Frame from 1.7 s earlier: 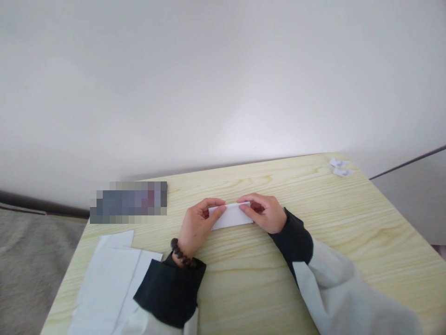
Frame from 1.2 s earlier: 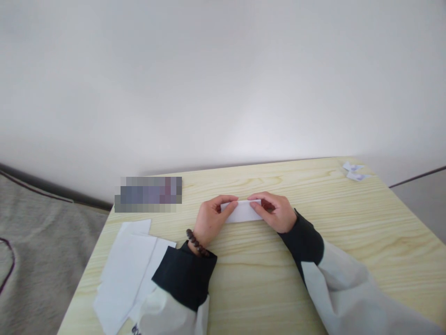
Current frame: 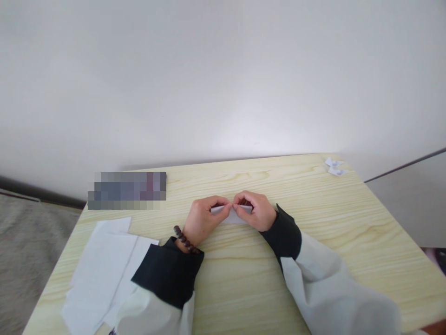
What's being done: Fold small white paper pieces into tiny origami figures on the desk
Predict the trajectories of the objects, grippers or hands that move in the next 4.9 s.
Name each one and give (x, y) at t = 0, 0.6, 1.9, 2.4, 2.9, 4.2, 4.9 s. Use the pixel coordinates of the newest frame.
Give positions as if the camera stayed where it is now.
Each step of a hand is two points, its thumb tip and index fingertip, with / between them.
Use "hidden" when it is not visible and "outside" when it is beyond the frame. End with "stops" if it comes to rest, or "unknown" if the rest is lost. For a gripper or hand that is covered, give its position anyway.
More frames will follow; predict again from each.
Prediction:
small folded white paper: (232, 215) (223, 211) (232, 214) (235, 211) (238, 211) (228, 213) (232, 210)
left hand: (230, 206)/(231, 208) (222, 200)/(222, 203) (231, 205)/(231, 207) (223, 205)/(224, 205) (219, 205)/(222, 206) (222, 201)/(223, 209) (224, 204)/(225, 210)
right hand: (235, 208)/(235, 208) (239, 204)/(240, 206) (235, 206)/(235, 208) (238, 203)/(238, 205) (240, 202)/(240, 204) (244, 203)/(244, 208) (240, 198)/(240, 203)

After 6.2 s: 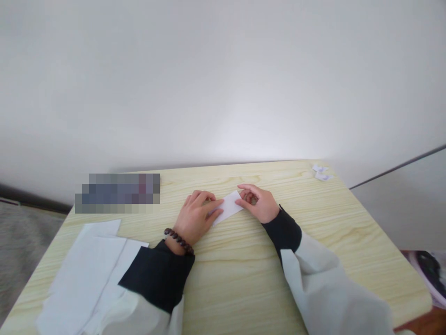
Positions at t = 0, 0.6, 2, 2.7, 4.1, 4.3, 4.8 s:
right hand: (236, 201)/(236, 189) (239, 207)/(229, 204) (243, 210)/(233, 208) (242, 208)/(234, 206) (250, 214)/(241, 211) (252, 213)/(244, 213) (239, 208)/(231, 203)

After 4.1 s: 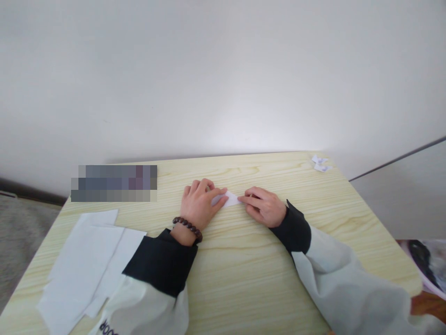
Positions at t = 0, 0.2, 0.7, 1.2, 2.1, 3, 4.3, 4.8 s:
small folded white paper: (228, 199) (228, 199) (226, 199) (229, 204) (231, 189) (228, 187) stops
left hand: (225, 198)/(225, 192) (226, 197)/(225, 191) (224, 195)/(223, 190) (223, 195)/(223, 195) (223, 197)/(228, 190) (232, 199)/(232, 196) (227, 202)/(236, 193) (227, 202)/(237, 195)
right hand: (247, 204)/(238, 201) (250, 203)/(241, 203) (236, 199)/(228, 194) (233, 200)/(232, 189) (236, 202)/(235, 202) (243, 187)/(242, 191) (241, 185)/(243, 185) (240, 185)/(242, 185)

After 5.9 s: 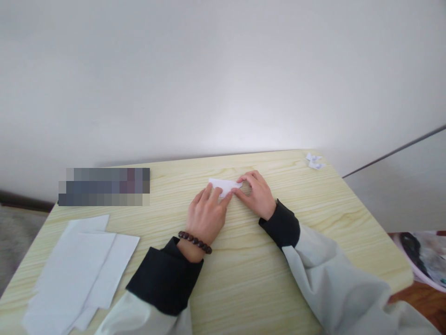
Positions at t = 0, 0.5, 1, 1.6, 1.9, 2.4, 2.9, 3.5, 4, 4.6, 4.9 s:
left hand: (223, 203)/(232, 195) (223, 204)/(231, 197) (221, 204)/(229, 197) (222, 204)/(228, 200) (221, 204)/(228, 200) (221, 204)/(227, 201) (221, 201)/(228, 198) (218, 195)/(217, 182) (218, 196)/(219, 183) (219, 197)/(220, 187) (220, 197)/(224, 188)
right hand: (234, 189)/(238, 183) (243, 186)/(240, 180) (239, 186)/(239, 180) (235, 191)/(238, 180) (240, 187)/(239, 177) (239, 189)/(238, 176) (231, 191)/(233, 179) (232, 194)/(232, 183) (233, 194)/(231, 186) (233, 194)/(228, 187) (233, 194)/(227, 190)

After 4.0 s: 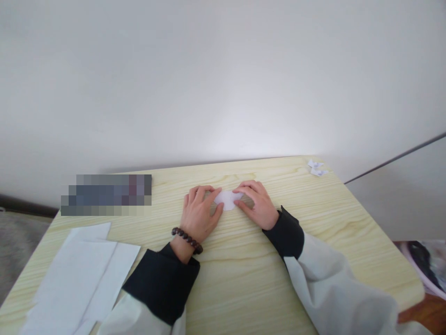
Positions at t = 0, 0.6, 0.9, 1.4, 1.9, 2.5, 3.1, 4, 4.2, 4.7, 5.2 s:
left hand: (221, 203)/(221, 190) (222, 204)/(222, 194) (222, 204)/(227, 195) (222, 205)/(224, 198) (223, 208)/(229, 200) (223, 209)/(228, 200) (223, 209)/(231, 199) (220, 203)/(215, 194) (218, 202)/(218, 196) (219, 203)/(218, 194) (220, 204)/(218, 201)
right hand: (236, 201)/(234, 193) (235, 201)/(230, 194) (236, 202)/(229, 197) (239, 202)/(234, 201) (233, 194)/(237, 192) (249, 191)/(241, 186) (235, 192)/(240, 191) (231, 197)/(236, 194) (236, 193)/(236, 191) (233, 202)/(233, 195) (233, 204)/(233, 197)

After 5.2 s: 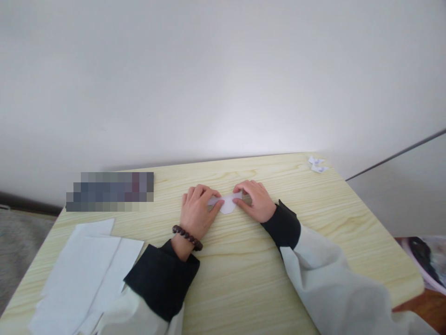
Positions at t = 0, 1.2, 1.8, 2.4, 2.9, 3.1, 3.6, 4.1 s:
small folded white paper: (226, 203) (229, 211) (233, 210) (233, 205) (227, 200) (226, 197) (228, 186) (220, 187)
left hand: (221, 201)/(219, 198) (228, 207)/(227, 210) (222, 207)/(228, 206) (216, 202)/(223, 200) (211, 192)/(213, 190) (210, 191)/(210, 186) (225, 200)/(228, 185) (225, 191)/(226, 193)
right hand: (234, 200)/(234, 193) (231, 208)/(233, 210) (236, 206)/(239, 209) (239, 202)/(241, 204) (240, 201)/(230, 192) (238, 198)/(231, 186) (237, 197)/(229, 189) (236, 203)/(225, 197)

